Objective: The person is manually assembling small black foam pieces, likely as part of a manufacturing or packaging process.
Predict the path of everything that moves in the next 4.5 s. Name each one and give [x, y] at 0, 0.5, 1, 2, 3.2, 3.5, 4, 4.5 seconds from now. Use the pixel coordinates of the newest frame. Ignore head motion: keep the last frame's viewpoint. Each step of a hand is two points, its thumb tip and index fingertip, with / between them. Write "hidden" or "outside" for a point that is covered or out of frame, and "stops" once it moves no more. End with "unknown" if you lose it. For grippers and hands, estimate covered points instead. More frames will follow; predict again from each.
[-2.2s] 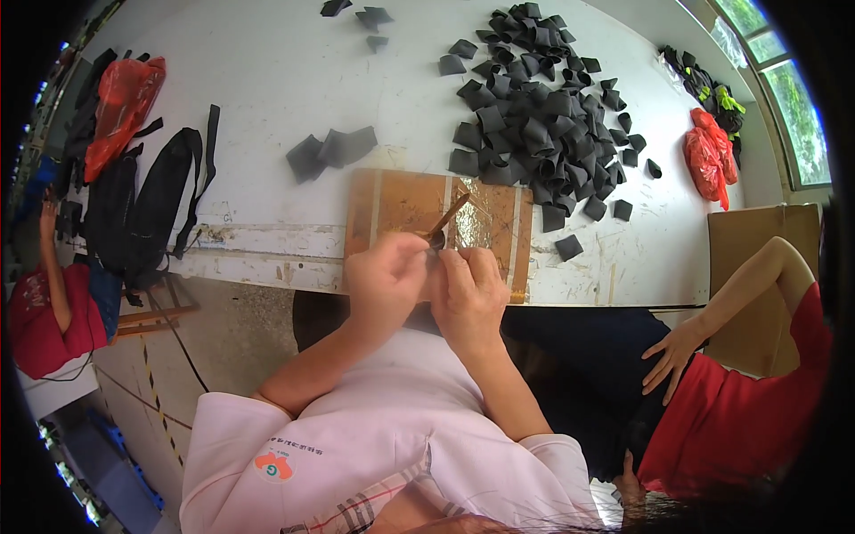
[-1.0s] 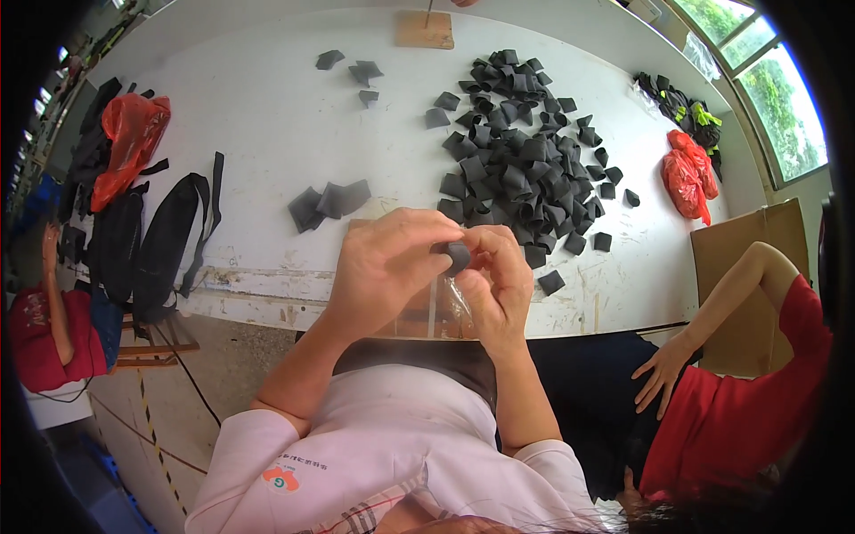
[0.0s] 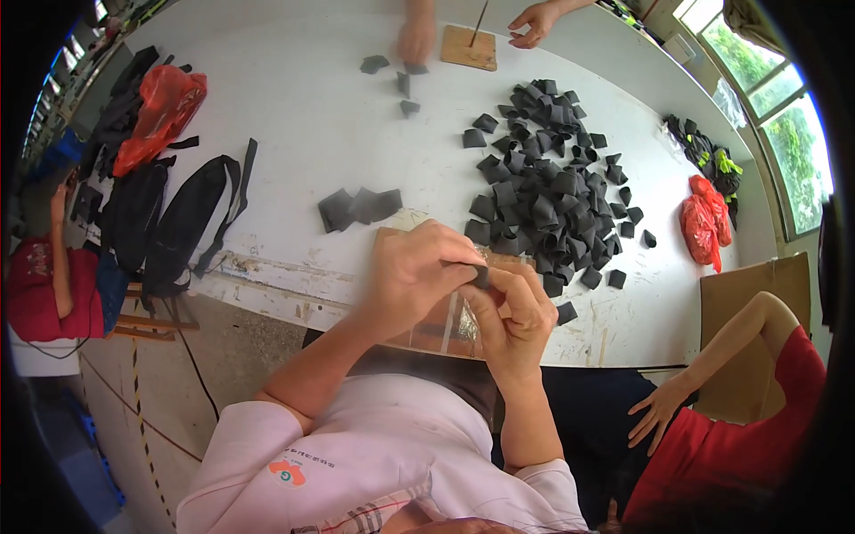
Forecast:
small black fabric piece: [335, 210] [338, 204] [385, 262] [432, 304] [433, 323] [454, 319] [476, 278] [471, 263]
left hand: [464, 268]/[473, 259] [326, 198]/[318, 187] [369, 266]/[369, 262] [429, 321]/[422, 319] [424, 319]/[424, 306] [435, 303]/[437, 293] [455, 263]/[466, 241] [430, 247]/[443, 243]
right hand: [471, 287]/[482, 276] [543, 266]/[528, 266] [418, 295]/[397, 307] [435, 316]/[442, 311] [444, 316]/[445, 319] [473, 304]/[468, 320] [491, 260]/[480, 271] [468, 284]/[486, 269]

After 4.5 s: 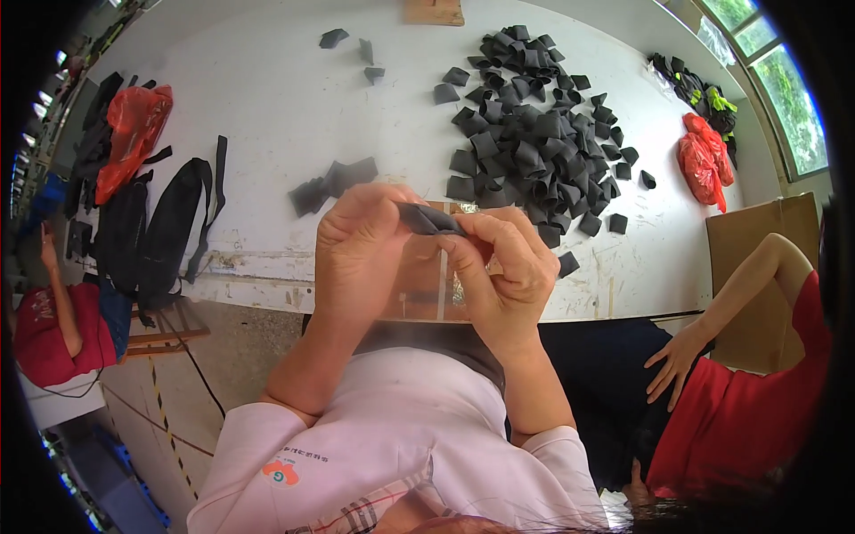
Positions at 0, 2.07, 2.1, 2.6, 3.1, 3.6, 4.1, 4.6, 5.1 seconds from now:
small black fabric piece: [307, 198] [413, 289] [414, 288] [413, 243] [422, 294] [433, 295] [431, 280] [441, 266] [445, 234]
left hand: [385, 210]/[401, 203] [395, 286]/[394, 287] [396, 287]/[395, 288] [383, 245]/[381, 238] [405, 279]/[403, 272] [421, 286]/[418, 289] [417, 279]/[416, 269] [411, 248]/[421, 227] [417, 205]/[428, 198]
right hand: [439, 244]/[456, 225] [422, 279]/[422, 287] [420, 280]/[421, 287] [433, 263]/[448, 262] [413, 298]/[434, 280] [438, 303]/[442, 292] [439, 281]/[445, 274] [467, 231]/[460, 262] [462, 197]/[461, 231]

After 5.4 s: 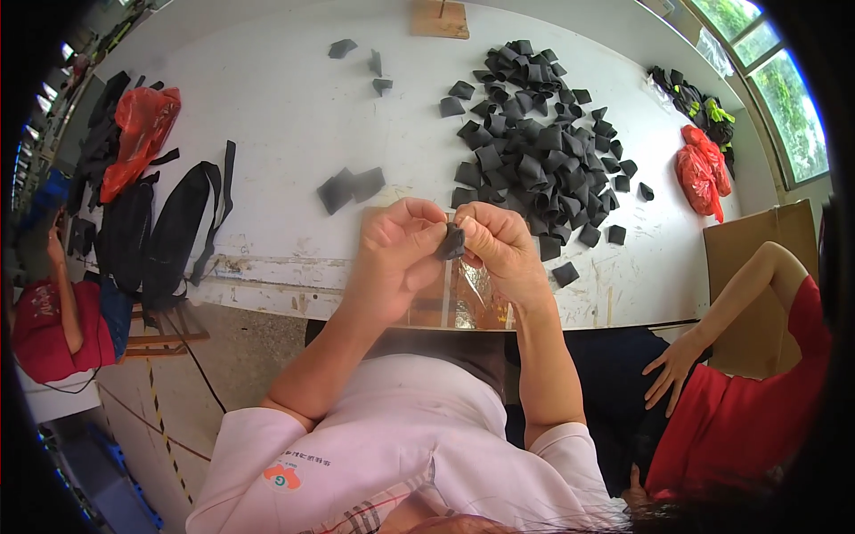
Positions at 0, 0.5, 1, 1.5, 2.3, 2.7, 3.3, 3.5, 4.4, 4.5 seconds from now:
small black fabric piece: [335, 192] [335, 192] [335, 192] [335, 192] [342, 208] [440, 287] [435, 280] [427, 286] [446, 241] [449, 243]
left hand: [432, 221]/[442, 213] [433, 221]/[434, 182] [399, 224]/[408, 214] [449, 241]/[462, 223] [333, 217]/[329, 219] [401, 287]/[410, 278] [423, 295]/[421, 293] [425, 294]/[422, 288] [416, 225]/[435, 212] [421, 228]/[440, 212]
right hand: [465, 216]/[466, 249] [462, 219]/[460, 248] [455, 256]/[467, 237] [454, 253]/[464, 242] [423, 297]/[419, 288] [444, 285]/[434, 287] [437, 296]/[447, 283] [433, 294]/[437, 286] [474, 215]/[463, 239] [471, 222]/[456, 240]

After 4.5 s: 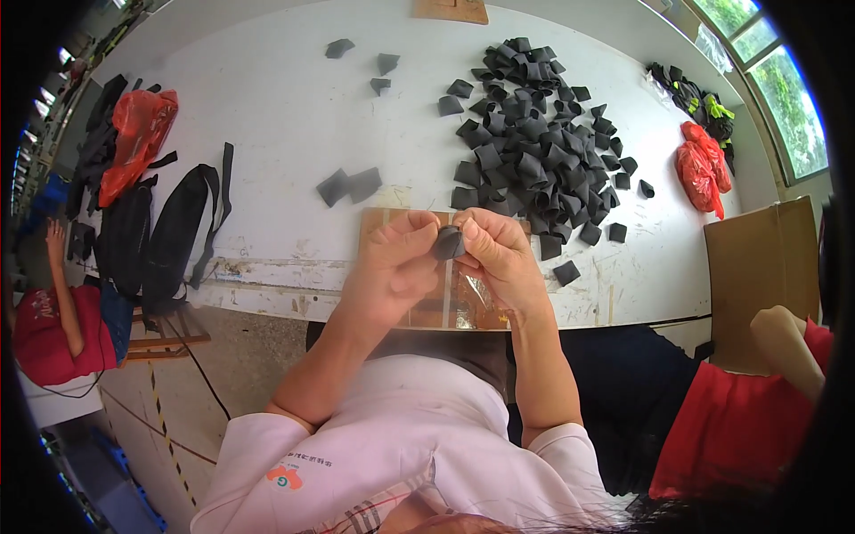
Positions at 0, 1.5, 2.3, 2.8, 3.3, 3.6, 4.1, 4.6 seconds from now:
small black fabric piece: [334, 187] [334, 187] [352, 219] [419, 285] [410, 275] [418, 275] [429, 287] [447, 242]
left hand: [419, 229]/[438, 213] [412, 240]/[419, 231] [338, 221]/[341, 216] [401, 289]/[403, 279] [405, 290]/[403, 289] [405, 283]/[405, 281] [411, 287]/[414, 273] [424, 230]/[440, 221]
right hand: [469, 222]/[454, 240] [446, 254]/[455, 242] [413, 285]/[398, 300] [433, 272]/[427, 281] [424, 294]/[433, 285] [421, 295]/[426, 284] [446, 287]/[440, 291] [467, 222]/[458, 247]

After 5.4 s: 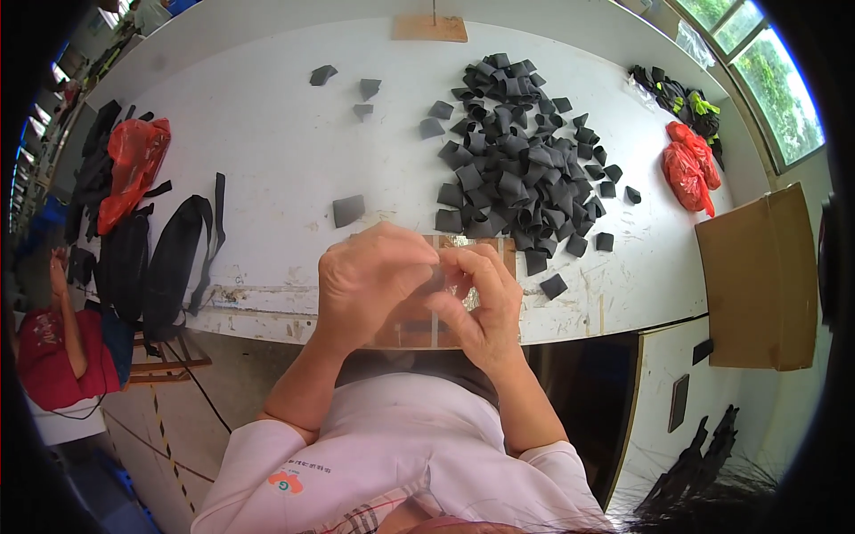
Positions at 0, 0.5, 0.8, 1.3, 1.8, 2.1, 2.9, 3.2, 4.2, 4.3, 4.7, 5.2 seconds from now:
small black fabric piece: [432, 279] [413, 273] [410, 272] [416, 274] [401, 268] [416, 268] [488, 252] [485, 228] hidden hidden hidden hidden
left hand: [414, 265]/[422, 260] [380, 263]/[386, 260] [382, 261]/[386, 260] [387, 263]/[397, 257] [407, 266]/[411, 261] [411, 272]/[413, 262] [453, 274]/[443, 256] [441, 269]/[440, 268] [331, 261]/[330, 265] stops
right hand: [424, 287]/[440, 258] [443, 299]/[439, 265] [428, 298]/[434, 263] [441, 286]/[440, 265] [412, 283]/[423, 272] [431, 280]/[436, 266] [502, 269]/[474, 282] [500, 267]/[482, 256] [477, 302]/[480, 303] [478, 307]/[481, 307] [471, 318]/[474, 315] unknown

